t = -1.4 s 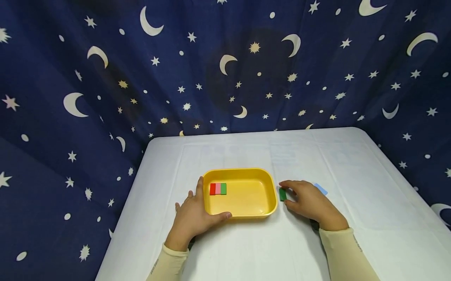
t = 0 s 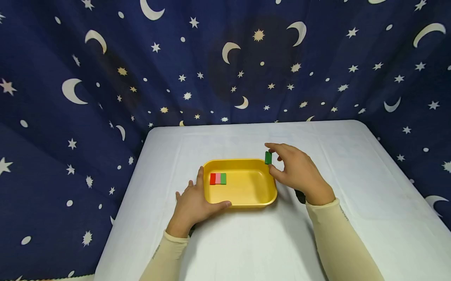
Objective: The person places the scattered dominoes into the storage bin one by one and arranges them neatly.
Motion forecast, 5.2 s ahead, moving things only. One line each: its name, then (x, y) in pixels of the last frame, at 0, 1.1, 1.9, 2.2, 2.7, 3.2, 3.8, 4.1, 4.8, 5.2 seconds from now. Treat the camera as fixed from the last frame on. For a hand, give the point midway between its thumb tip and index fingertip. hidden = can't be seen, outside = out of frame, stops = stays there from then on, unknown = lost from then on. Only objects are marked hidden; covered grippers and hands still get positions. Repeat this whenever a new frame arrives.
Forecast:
dark green domino: (268, 158) (224, 173) (230, 179) stops
right hand: (276, 155) (231, 172) (237, 177) (238, 179) (236, 179) (236, 180) (240, 175) (253, 175) (301, 178) (305, 176)

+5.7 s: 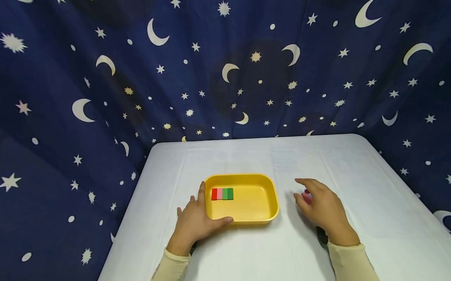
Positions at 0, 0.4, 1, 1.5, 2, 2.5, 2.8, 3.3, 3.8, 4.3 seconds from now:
pink domino: (307, 197) (307, 197) (307, 198) (305, 198) (300, 199) (299, 197) (296, 192) (279, 174) (251, 167) (235, 171)
right hand: (304, 188) (313, 192) (315, 197) (313, 197) (308, 197) (306, 196) (304, 191) (286, 173) (258, 168) (242, 172)

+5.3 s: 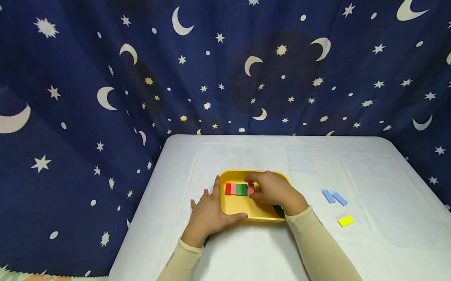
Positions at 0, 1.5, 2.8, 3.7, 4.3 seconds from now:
right hand: (256, 189) (255, 189) (289, 181) (323, 187) (341, 193)

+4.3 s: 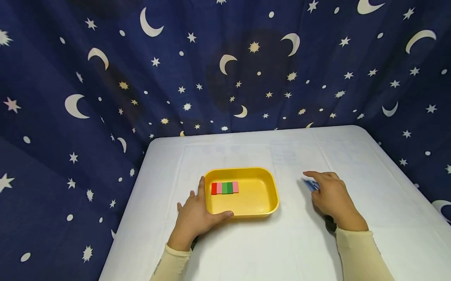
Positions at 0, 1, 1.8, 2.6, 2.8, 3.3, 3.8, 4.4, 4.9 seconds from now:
light blue domino: (310, 186) (310, 186) (307, 186) (289, 177) (282, 172) (265, 160) (248, 160) (234, 168) (233, 175)
right hand: (319, 182) (318, 184) (315, 184) (296, 173) (288, 168) (271, 157) (254, 158) (240, 167) (239, 175)

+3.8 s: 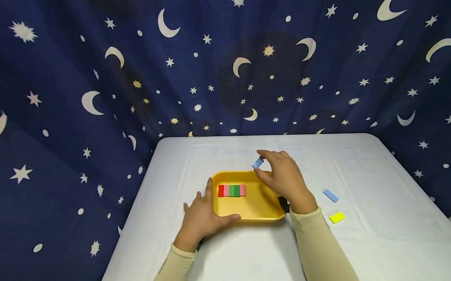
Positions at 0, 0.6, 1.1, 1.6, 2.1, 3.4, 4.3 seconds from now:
light blue domino: (258, 163) (243, 171) (242, 178) (246, 188) (249, 189) stops
right hand: (264, 162) (250, 170) (248, 178) (250, 186) (254, 187) (253, 191) (257, 186)

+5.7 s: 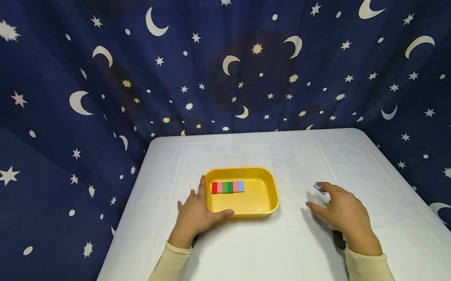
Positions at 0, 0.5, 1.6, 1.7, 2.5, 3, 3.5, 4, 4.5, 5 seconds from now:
yellow domino: hidden hidden (328, 208) (327, 208) (328, 206) (328, 204) (304, 183) (283, 170) (270, 162) (253, 165)
right hand: (318, 194) (319, 195) (332, 204) (332, 204) (334, 205) (331, 202) (307, 183) (287, 170) (273, 163) (257, 164)

